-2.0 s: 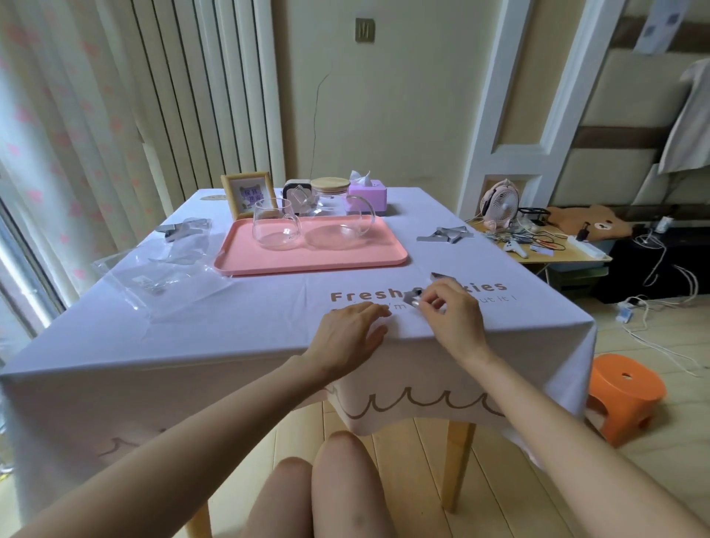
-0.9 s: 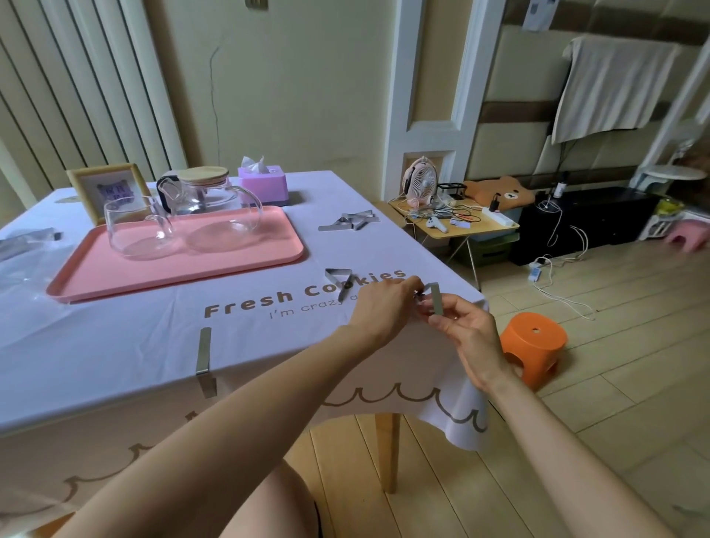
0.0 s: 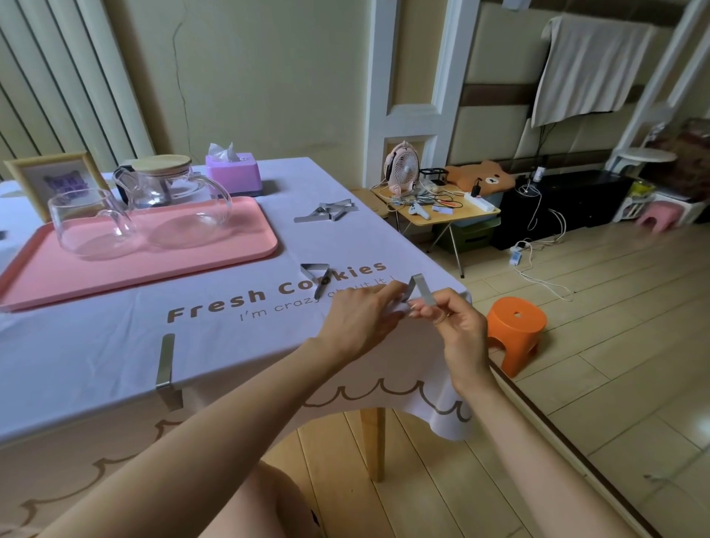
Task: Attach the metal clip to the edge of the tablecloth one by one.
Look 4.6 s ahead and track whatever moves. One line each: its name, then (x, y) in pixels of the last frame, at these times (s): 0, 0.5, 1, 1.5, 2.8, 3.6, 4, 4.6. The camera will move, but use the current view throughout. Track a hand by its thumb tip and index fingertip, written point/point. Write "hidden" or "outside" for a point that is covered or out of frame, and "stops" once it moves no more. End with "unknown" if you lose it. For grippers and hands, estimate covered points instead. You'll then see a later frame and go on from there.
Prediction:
metal tablecloth clip: (419, 292) (432, 307) (431, 321) (415, 318) (402, 317) (407, 310) stops
left hand: (409, 306)/(403, 288) (408, 299)/(400, 300) (397, 314)/(397, 312) (398, 322)/(406, 306) (396, 306)/(407, 279) (418, 308)/(407, 288) (419, 310)/(403, 295) (419, 308)/(404, 295)
right hand: (416, 305)/(416, 313) (421, 325)/(419, 331) (420, 344)/(420, 348) (411, 344)/(409, 333) (401, 330)/(407, 326) (413, 321)/(411, 302) (417, 318)/(414, 302) (418, 316)/(415, 304)

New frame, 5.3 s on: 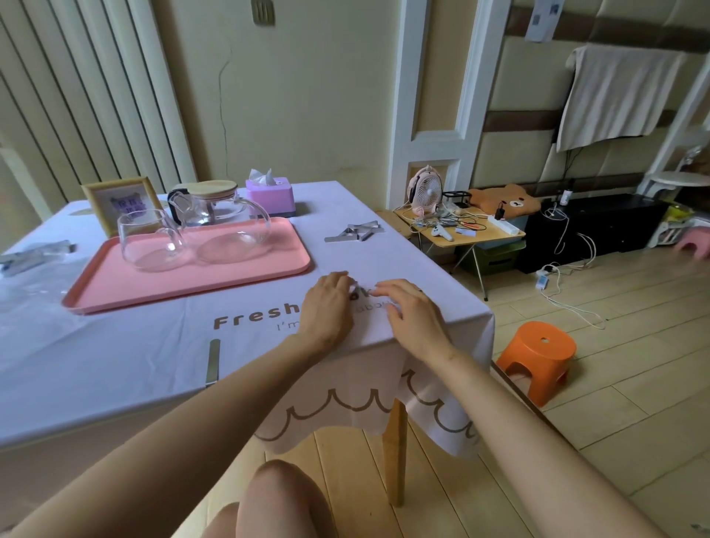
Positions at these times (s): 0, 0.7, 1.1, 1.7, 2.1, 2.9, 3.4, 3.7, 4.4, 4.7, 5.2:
metal tablecloth clip: (357, 289) (309, 294) (201, 290) outside outside outside outside outside outside outside outside
left hand: (343, 296)/(351, 275) (301, 308)/(305, 293) (183, 288)/(188, 283) outside outside outside outside outside outside outside outside
right hand: (391, 304)/(373, 290) (324, 288)/(318, 289) (204, 305)/(204, 299) outside outside outside outside outside outside outside outside

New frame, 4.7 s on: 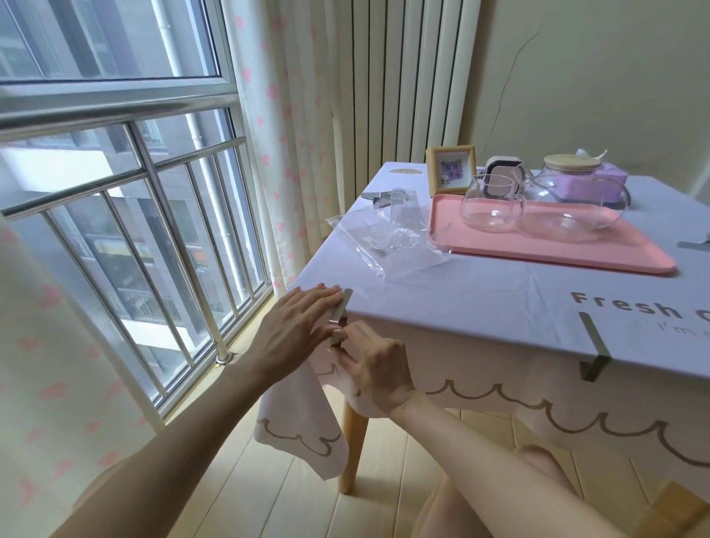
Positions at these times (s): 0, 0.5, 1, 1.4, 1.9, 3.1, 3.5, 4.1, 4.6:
metal tablecloth clip: (339, 314) (341, 310) (341, 310) (344, 305) (347, 297) (340, 297) stops
metal tablecloth clip: (693, 245) (693, 245) (693, 245) (693, 245) (693, 245) (693, 245) (693, 245) (690, 251) outside
left hand: (344, 322)/(340, 296) (341, 320)/(339, 297) (346, 314)/(339, 298) (345, 312)/(334, 301) (341, 306)/(330, 305) (438, 286)/(437, 269) (608, 288)/(605, 272) (678, 243)/(665, 235) outside
right hand: (332, 343)/(339, 335) (334, 342)/(342, 334) (353, 328)/(358, 291) (356, 318)/(357, 309) (338, 321)/(357, 310) (449, 289)/(442, 283) (657, 285)/(645, 281) outside/(706, 247) outside

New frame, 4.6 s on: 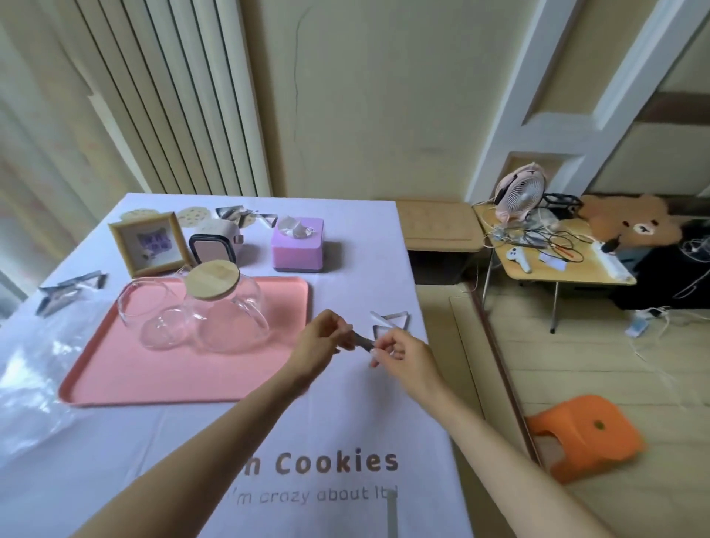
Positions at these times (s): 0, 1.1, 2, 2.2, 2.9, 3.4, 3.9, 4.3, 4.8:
metal tablecloth clip: (363, 342) (396, 312) (370, 297) (373, 295) (371, 288) (405, 284) (417, 299) stops
left hand: (350, 327)/(344, 333) (395, 353)/(393, 346) (475, 395)/(406, 387) (456, 357)/(397, 350) (427, 328)/(391, 320) (442, 323)/(408, 304) (421, 297)/(422, 305) (425, 301)/(429, 302) (429, 301)/(431, 299)
right hand: (372, 354)/(375, 355) (400, 326)/(395, 321) (389, 308)/(384, 306) (386, 305)/(379, 300) (392, 282)/(382, 290) (419, 290)/(427, 282) (436, 301)/(440, 295) (442, 304)/(443, 300) (427, 307)/(427, 309)

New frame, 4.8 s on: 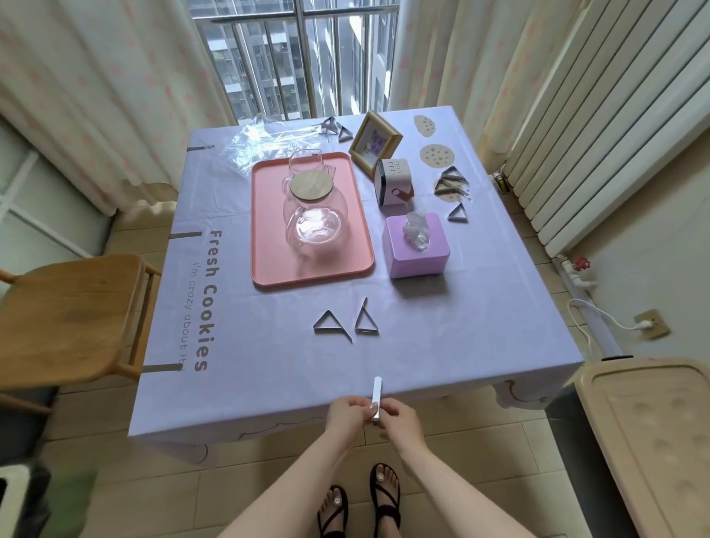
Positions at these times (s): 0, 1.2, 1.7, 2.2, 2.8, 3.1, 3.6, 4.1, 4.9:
metal tablecloth clip: (376, 398) (369, 405) (368, 406) (371, 413) (371, 408) (371, 408) (368, 400) (369, 401) (367, 388)
left hand: (376, 412)/(373, 411) (370, 417)/(370, 420) (374, 414)/(367, 419) (379, 426)/(368, 428) (363, 405)/(360, 375) (344, 446)/(358, 378) (342, 454)/(356, 384) (343, 455)/(359, 388) (355, 446)/(362, 394)
right hand: (373, 412)/(366, 410) (372, 416)/(367, 427) (374, 418)/(370, 429) (376, 430)/(374, 441) (374, 413)/(375, 426) (372, 414)/(370, 426) (371, 409)/(366, 416) (368, 408)/(367, 417) (373, 420)/(362, 400)

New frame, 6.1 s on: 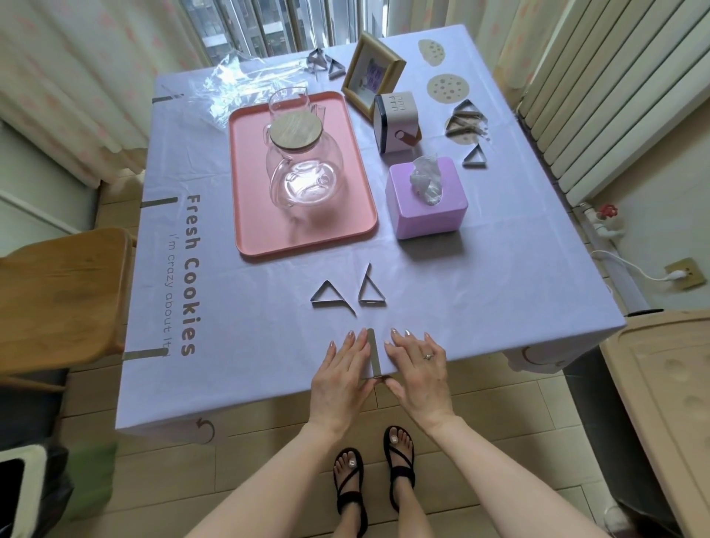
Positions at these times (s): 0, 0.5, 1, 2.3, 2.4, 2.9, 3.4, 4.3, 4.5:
metal tablecloth clip: (371, 288) (370, 289) (345, 308) (178, 420) (180, 419) (178, 418) (183, 421) stops
left hand: (377, 391)/(370, 343) (351, 358)/(345, 336) (289, 360)/(298, 363) (178, 450)/(172, 426) (181, 447)/(170, 424) (178, 444)/(174, 409) (192, 441)/(179, 408) (187, 441)/(178, 405) (185, 444)/(176, 410)
right hand: (387, 394)/(387, 350) (387, 304)/(379, 286) (363, 330)/(362, 331) (178, 429)/(178, 447) (179, 429)/(177, 442) (176, 430)/(168, 428) (197, 449)/(190, 442) (186, 438)/(194, 426) (186, 444)/(192, 429)

